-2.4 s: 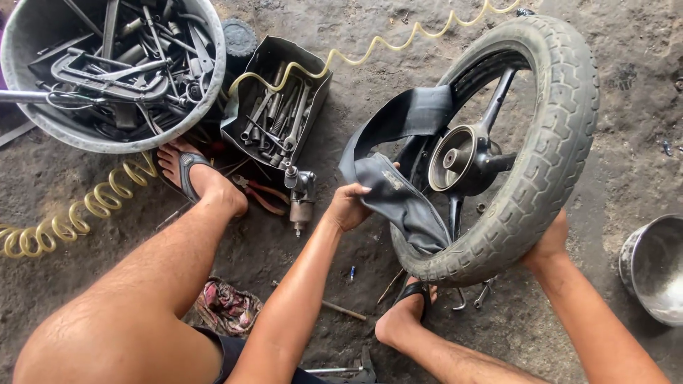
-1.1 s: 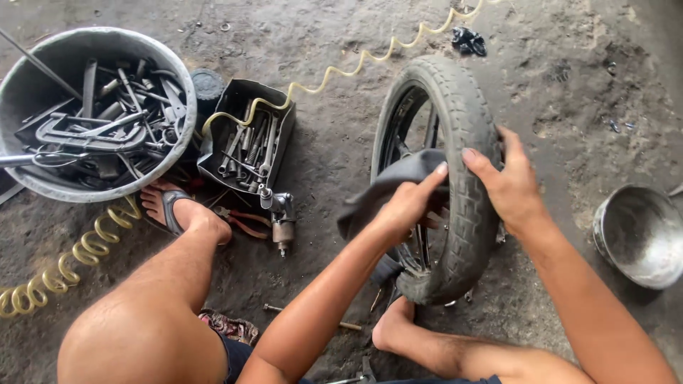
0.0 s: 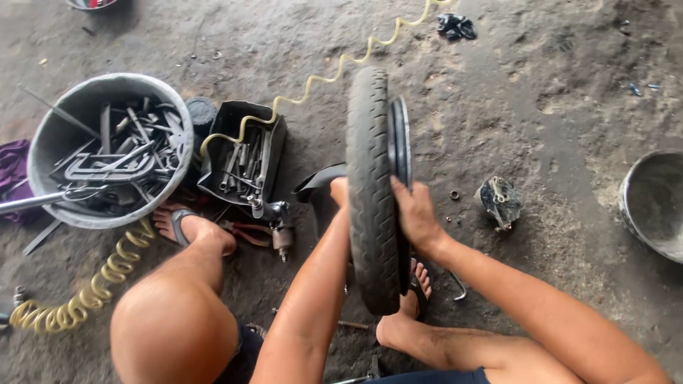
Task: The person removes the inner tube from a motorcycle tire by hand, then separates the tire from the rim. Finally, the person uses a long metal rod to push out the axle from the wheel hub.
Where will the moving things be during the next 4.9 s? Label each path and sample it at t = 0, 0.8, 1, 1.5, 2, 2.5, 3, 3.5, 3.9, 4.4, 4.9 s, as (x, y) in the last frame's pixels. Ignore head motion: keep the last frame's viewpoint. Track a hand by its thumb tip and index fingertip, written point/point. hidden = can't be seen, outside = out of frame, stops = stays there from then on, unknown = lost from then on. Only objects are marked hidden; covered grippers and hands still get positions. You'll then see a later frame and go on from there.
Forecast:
motorcycle wheel with tire: (379, 190) (368, 195) (373, 183) (382, 163) (389, 163) (392, 145) (406, 151) (389, 135) (396, 153) (404, 185) (391, 180)
gray rubber liner strip: (320, 183) (308, 184) (319, 190) (330, 176) (331, 190) (324, 184) (327, 178) (326, 189) (326, 185) (342, 212) (343, 151)
left hand: (365, 164)/(367, 179) (343, 184)/(340, 201) (321, 191)/(350, 191) (356, 160)/(374, 170) (383, 162)/(383, 181) (361, 168)/(364, 185) (348, 164)/(350, 178) (362, 210)/(388, 199) (375, 171)/(393, 179) (379, 144)/(390, 160) (367, 140)/(359, 157)
right hand: (387, 175)/(386, 201) (382, 186)/(378, 196) (387, 139)/(395, 135) (402, 168)/(400, 196) (402, 163)/(404, 198) (426, 164)/(419, 190) (437, 184)/(429, 188) (432, 111)/(422, 137) (432, 133)/(422, 158) (424, 160)/(414, 182) (413, 157)/(402, 177)

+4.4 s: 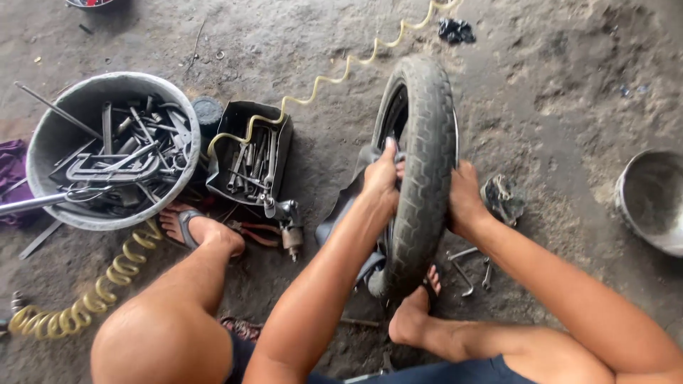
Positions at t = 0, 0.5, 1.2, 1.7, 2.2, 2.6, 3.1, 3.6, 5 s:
motorcycle wheel with tire: (416, 176) (402, 174) (420, 165) (417, 162) (387, 170) (376, 193) (393, 185) (383, 184) (434, 146)
black inner tube: hidden hidden (373, 161) (373, 161) (348, 174) (349, 169) (350, 163) (334, 169) (384, 156)
gray rubber liner strip: (352, 208) (351, 151) (338, 238) (341, 240) (356, 266) (364, 277) (362, 276) (353, 288) (343, 205)
left hand: (389, 140)/(399, 156) (376, 138)/(367, 156) (434, 266)/(438, 248) (419, 270)/(401, 244) (380, 164)/(384, 166) (337, 150)/(342, 160) (356, 177)/(354, 184) (346, 191)/(347, 198) (431, 242)/(407, 224)
right hand: (435, 152)/(426, 173) (423, 151)/(412, 171) (480, 124)/(472, 149) (482, 127)/(475, 152) (427, 134)/(423, 158) (377, 161)/(377, 181) (403, 168)/(402, 193) (390, 164)/(391, 189) (470, 104)/(464, 115)

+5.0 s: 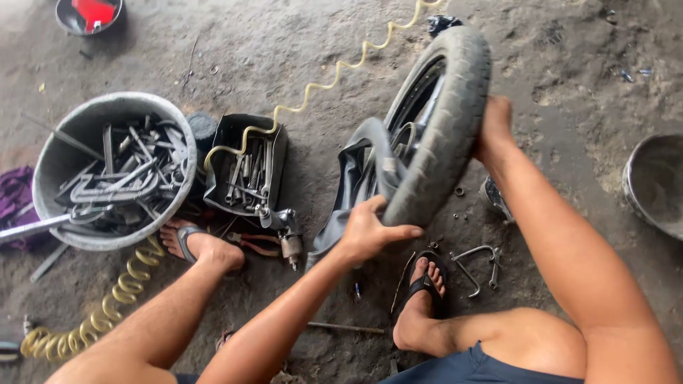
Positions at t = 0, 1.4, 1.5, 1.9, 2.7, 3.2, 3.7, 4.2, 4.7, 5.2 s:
motorcycle wheel with tire: (429, 133) (414, 118) (408, 137) (379, 174) (378, 171) (371, 177) stops
black inner tube: (379, 149) (369, 106) (378, 117) (379, 137) (377, 142) (377, 142) (377, 142) (377, 142) (377, 142) (383, 140)
gray rubber liner strip: (344, 203) (317, 156) (323, 158) (322, 191) stops
left hand: (427, 233)/(402, 217) (392, 198)/(373, 174) (388, 217)/(372, 194) (374, 264)/(369, 245) (359, 271)/(360, 248) (345, 276)/(349, 262) (348, 277)/(348, 264) (354, 273)/(348, 263) (355, 266)/(354, 248) (358, 267)/(367, 230)
right hand: (467, 86)/(463, 98) (458, 116)/(446, 118) (461, 147)/(450, 150) (445, 249)/(441, 237) (389, 271)/(384, 241) (370, 276)/(369, 257) (368, 282)/(368, 259) (363, 284)/(362, 260) (368, 243)/(376, 234) (366, 203)/(378, 203)

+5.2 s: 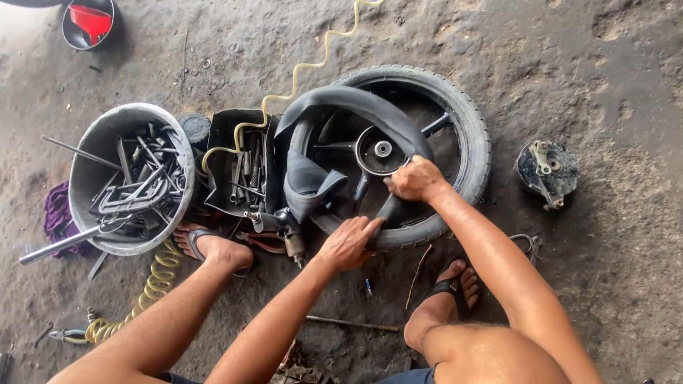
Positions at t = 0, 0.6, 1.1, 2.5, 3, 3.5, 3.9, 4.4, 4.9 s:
motorcycle wheel with tire: (384, 155) (390, 147) (401, 141) (425, 168) stops
black inner tube: (384, 117) (393, 104) (396, 116) (412, 308) (371, 282) (373, 256) (380, 248) (391, 254) (403, 273)
gray rubber liner strip: (309, 181) (308, 175) (290, 129) outside (361, 335) (361, 314) (366, 304) (296, 257) (293, 237)
left hand: (372, 256)/(380, 217) (375, 239)/(379, 221) (391, 219)/(384, 204) (411, 251)/(417, 215) (370, 194)/(392, 215) (390, 204)/(384, 198) (324, 189)/(325, 175) (255, 154)/(246, 144) (408, 330)/(438, 269)
right hand: (386, 183)/(401, 181) (397, 141)/(413, 141) (434, 57)/(456, 87) (437, 228)/(442, 185) (412, 227)/(419, 207) (432, 229)/(437, 221) (500, 173)/(506, 170) (569, 146)/(559, 205) (513, 156)/(495, 225)

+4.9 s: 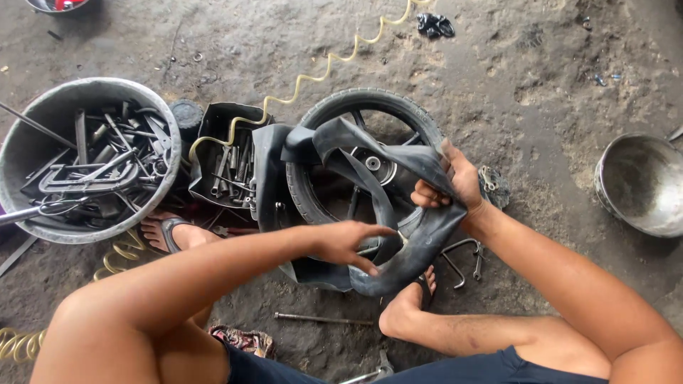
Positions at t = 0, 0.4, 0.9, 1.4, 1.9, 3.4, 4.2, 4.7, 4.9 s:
black inner tube: (400, 192) (411, 186) (396, 173) (391, 176) (409, 173) (408, 165) (401, 168) (398, 149) (403, 147)
left hand: (374, 277)/(389, 235) (396, 281)/(385, 260) (394, 250)/(379, 235) (398, 244)/(382, 243) (372, 284)/(367, 273) (371, 284)/(360, 275) (386, 229)/(385, 216) (386, 210)/(373, 200) (367, 208)/(362, 161)
right hand: (449, 138)/(440, 181) (480, 120)/(422, 137) (466, 125)/(404, 148) (409, 166)/(407, 169) (480, 101)/(455, 120) (467, 139)/(454, 165) (425, 116)/(425, 121) (397, 145)/(399, 145) (417, 125)/(417, 128)

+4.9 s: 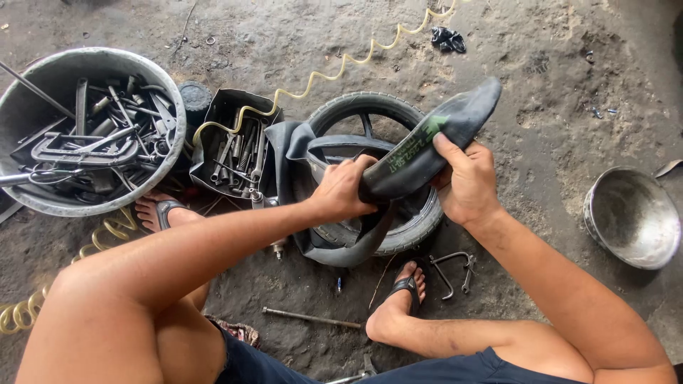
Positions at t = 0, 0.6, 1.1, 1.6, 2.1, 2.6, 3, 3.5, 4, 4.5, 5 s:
black inner tube: (422, 155) (397, 175) (477, 159) (467, 129) (499, 121) (378, 172) (381, 174) (385, 149) (400, 153) (470, 135) (414, 190)
gray rubber liner strip: (290, 192) (290, 192) (284, 195) (320, 230) stops
left hand: (376, 210)/(376, 164) (373, 217)/(350, 184) (244, 241)/(263, 212) (345, 216)/(364, 147) (351, 115)/(357, 119) (332, 129)/(335, 116) (339, 139)/(345, 115) (368, 141)/(373, 126) (390, 248)/(397, 204) (391, 53)/outside (288, 176)/(291, 157)
right hand: (441, 135)/(439, 138) (441, 143)/(419, 156) (593, 115)/(567, 106) (581, 89)/(560, 85) (649, 89)/(614, 58) (354, 230)/(352, 194) (355, 226)/(365, 190) (378, 172)/(374, 180) (435, 130)/(427, 167) (562, 62)/(491, 83) (523, 168)/(486, 180)

